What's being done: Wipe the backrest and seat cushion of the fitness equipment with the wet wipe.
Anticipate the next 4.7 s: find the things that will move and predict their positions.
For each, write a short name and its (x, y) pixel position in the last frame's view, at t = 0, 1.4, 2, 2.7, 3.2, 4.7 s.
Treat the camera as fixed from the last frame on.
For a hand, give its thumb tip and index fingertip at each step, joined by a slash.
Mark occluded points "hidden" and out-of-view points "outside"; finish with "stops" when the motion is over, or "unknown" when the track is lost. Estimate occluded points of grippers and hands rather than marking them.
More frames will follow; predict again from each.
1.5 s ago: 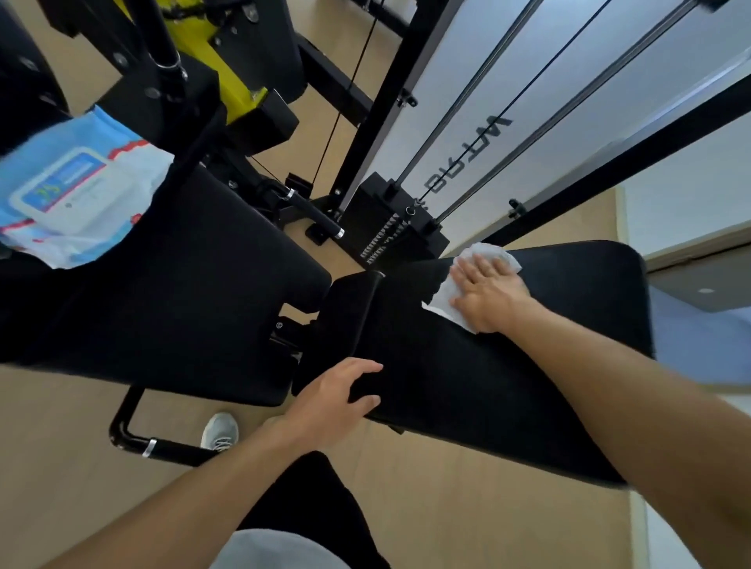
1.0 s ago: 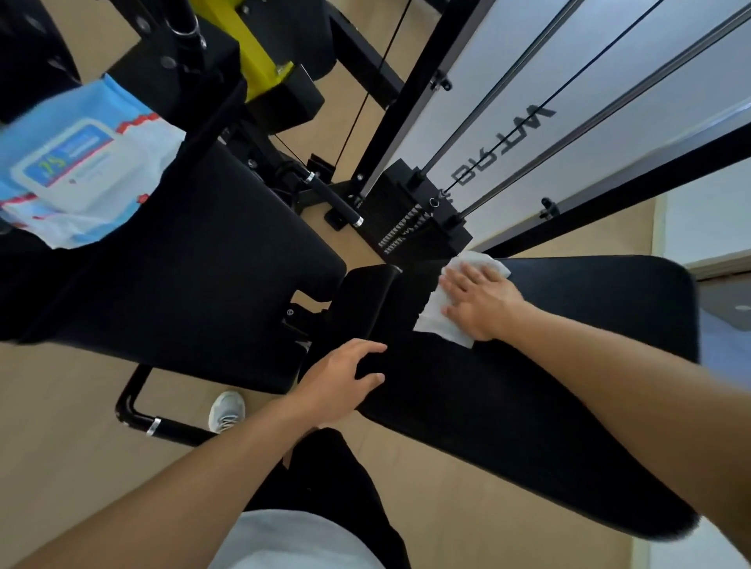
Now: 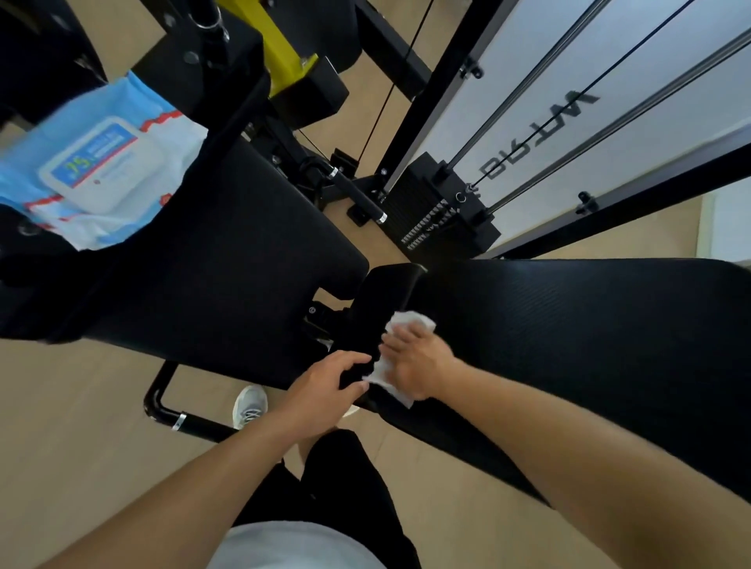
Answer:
white wet wipe: (393, 352) (402, 350) (405, 350) (397, 412) (436, 275) (376, 381)
left hand: (366, 380)/(371, 353) (392, 336)/(407, 325) (391, 334)/(397, 328) (386, 356)/(390, 349) (380, 365)/(379, 354) (335, 409)/(340, 398)
right hand: (388, 370)/(386, 338) (422, 335)/(408, 328) (411, 337)/(404, 329) (389, 432)/(410, 421) (443, 288)/(447, 265) (385, 415)/(380, 381)

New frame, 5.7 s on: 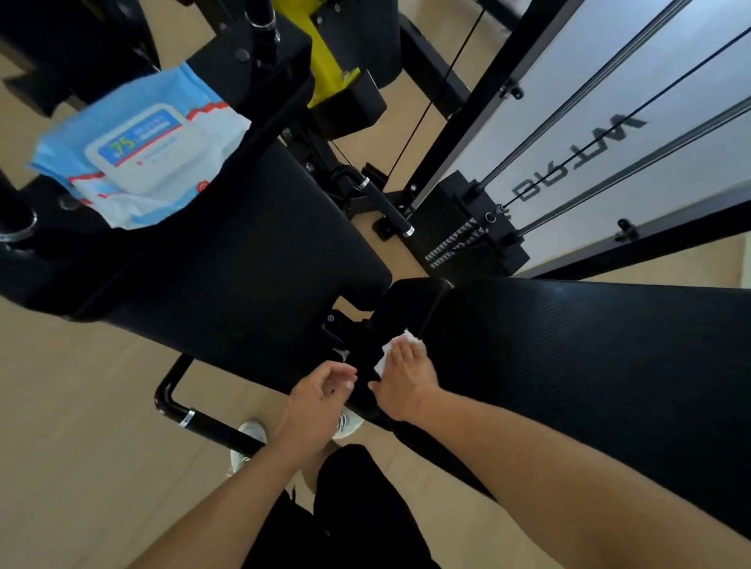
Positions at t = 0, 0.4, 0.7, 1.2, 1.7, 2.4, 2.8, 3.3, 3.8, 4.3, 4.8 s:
white wet wipe: (394, 351) (410, 334) (443, 285) (421, 318) (382, 384) (368, 377) (376, 350) (348, 362) (345, 356) (393, 294) (370, 381)
left hand: (349, 381)/(358, 374) (344, 388)/(352, 380) (335, 392)/(344, 386) (326, 398)/(335, 393) (326, 426)/(332, 424) (306, 434)/(315, 428) (319, 409)/(325, 403) (327, 401)/(331, 392) (321, 408)/(327, 397) (346, 392)/(350, 382) (315, 422)/(325, 411)
right hand: (380, 375)/(398, 340) (398, 380)/(408, 344) (414, 330)/(426, 307) (403, 361)/(412, 331) (355, 439)/(372, 394) (354, 406)/(365, 410) (370, 373)/(373, 340) (350, 392)/(343, 386) (345, 390)/(340, 376) (394, 309)/(395, 290) (375, 415)/(367, 397)

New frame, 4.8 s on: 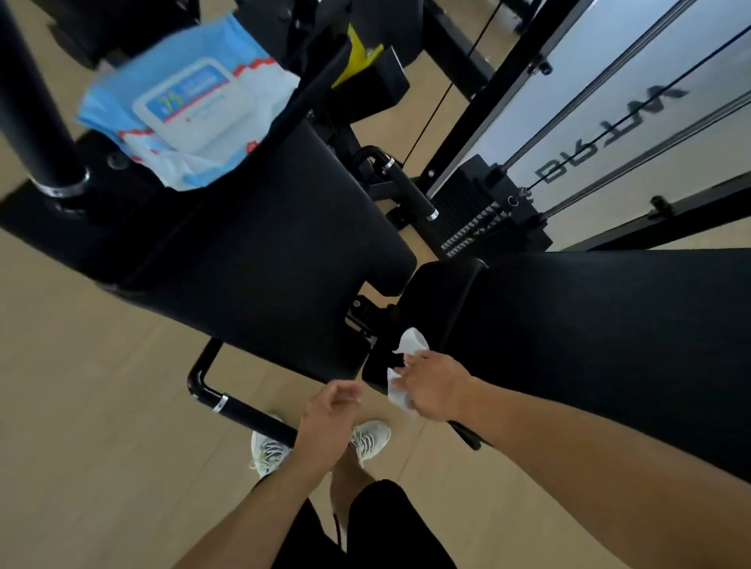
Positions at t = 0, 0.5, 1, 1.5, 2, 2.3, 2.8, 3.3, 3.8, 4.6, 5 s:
white wet wipe: (405, 364) (394, 375) (401, 369) (374, 376) (373, 367) (380, 378) (370, 355) (418, 324) (418, 344) (373, 363) (367, 376)
left hand: (356, 403)/(366, 391) (409, 352)/(403, 368) (396, 367)/(400, 378) (350, 340)/(358, 341) (336, 347)/(356, 348) (345, 337)/(376, 348) (358, 335)/(384, 325) (370, 355)/(388, 325) (396, 340)/(398, 316) (355, 398)/(346, 378) (355, 432)/(349, 413)
right hand: (413, 397)/(402, 380) (422, 337)/(411, 339) (413, 340)/(397, 333) (415, 342)/(400, 332) (390, 359)/(386, 370) (417, 382)/(396, 385) (388, 348)/(384, 333) (425, 299)/(429, 308) (429, 362)/(412, 353) (379, 371)/(374, 364) (385, 391)/(374, 386)

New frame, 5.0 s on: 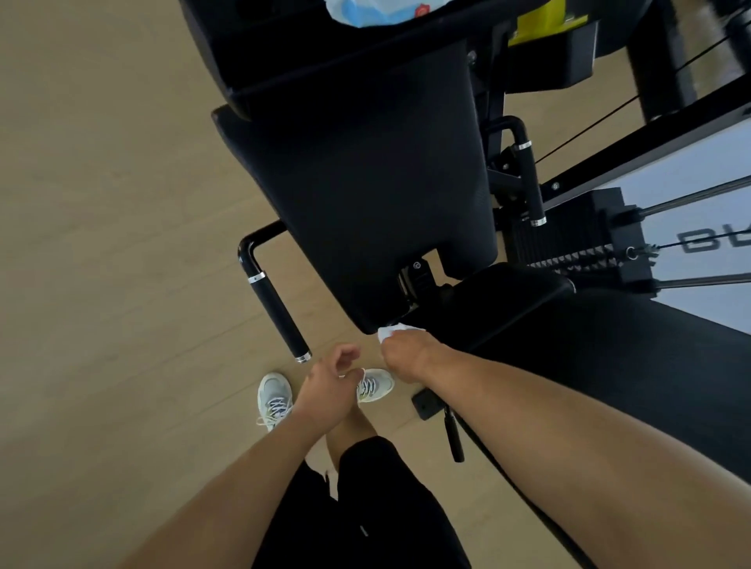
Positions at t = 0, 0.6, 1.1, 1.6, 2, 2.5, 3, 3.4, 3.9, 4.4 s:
white wet wipe: (393, 332) (439, 387) (511, 460) (502, 397) (583, 308) (534, 267) (489, 287) (454, 303) (410, 323) (485, 273)
left hand: (357, 369)/(361, 349) (353, 415)/(363, 402) (410, 456)/(426, 447) (425, 441)/(449, 423) (448, 397)/(463, 379) (475, 348)/(474, 329) (455, 337)/(460, 322) (436, 351)/(443, 329) (387, 323)/(391, 309) (324, 328)/(335, 329)
right hand: (403, 354)/(394, 345) (464, 420)/(464, 422) (544, 546)/(542, 511) (480, 438)/(480, 390) (552, 331)/(567, 299) (532, 288)/(546, 270) (508, 264)/(509, 265) (559, 278)/(556, 280) (398, 345)/(403, 334) (460, 292)/(474, 285)

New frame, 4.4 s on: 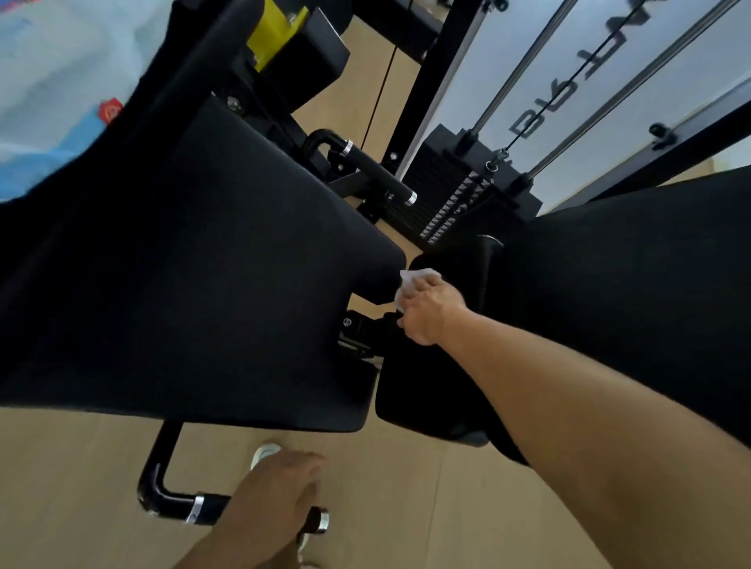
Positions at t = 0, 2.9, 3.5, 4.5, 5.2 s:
white wet wipe: (412, 283) (443, 444) outside outside (721, 159)
left hand: (316, 479)/(329, 466) outside/(326, 494) outside (589, 448)/(577, 376) (597, 376)/(591, 341)
right hand: (408, 319)/(411, 299) (454, 463)/(445, 444) outside outside (664, 222)/(702, 163)

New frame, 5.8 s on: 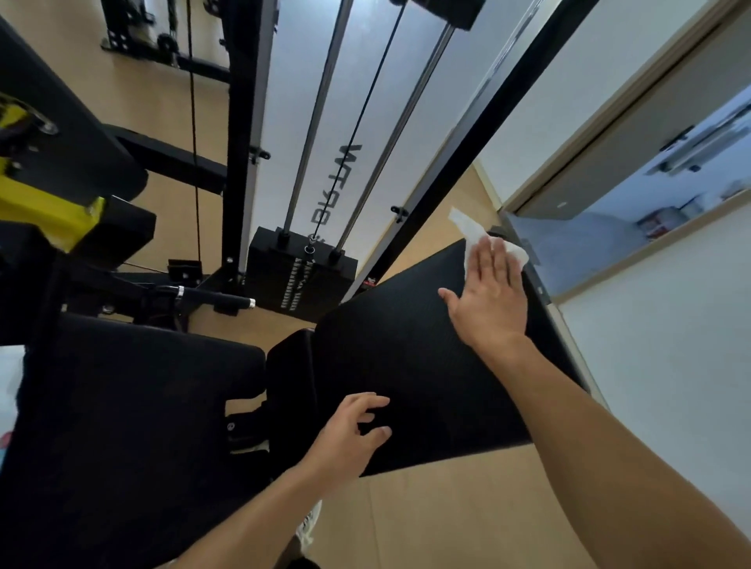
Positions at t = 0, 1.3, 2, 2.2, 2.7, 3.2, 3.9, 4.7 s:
white wet wipe: (483, 241) (419, 392) (366, 407) (330, 445) (326, 524) (322, 524) (320, 516) (233, 480)
left hand: (386, 424)/(389, 398) (399, 473)/(402, 438) (355, 491)/(349, 467) (338, 519)/(329, 494) (322, 528)/(296, 511) (287, 503)/(296, 562) (308, 544)/(284, 559) (186, 471)/(225, 458)
right hand: (447, 283)/(482, 242) (407, 461)/(422, 399) (373, 467)/(366, 408) (354, 473)/(328, 448) (315, 490)/(314, 515) (325, 495)/(317, 493) (341, 481)/(325, 498) (247, 472)/(267, 477)

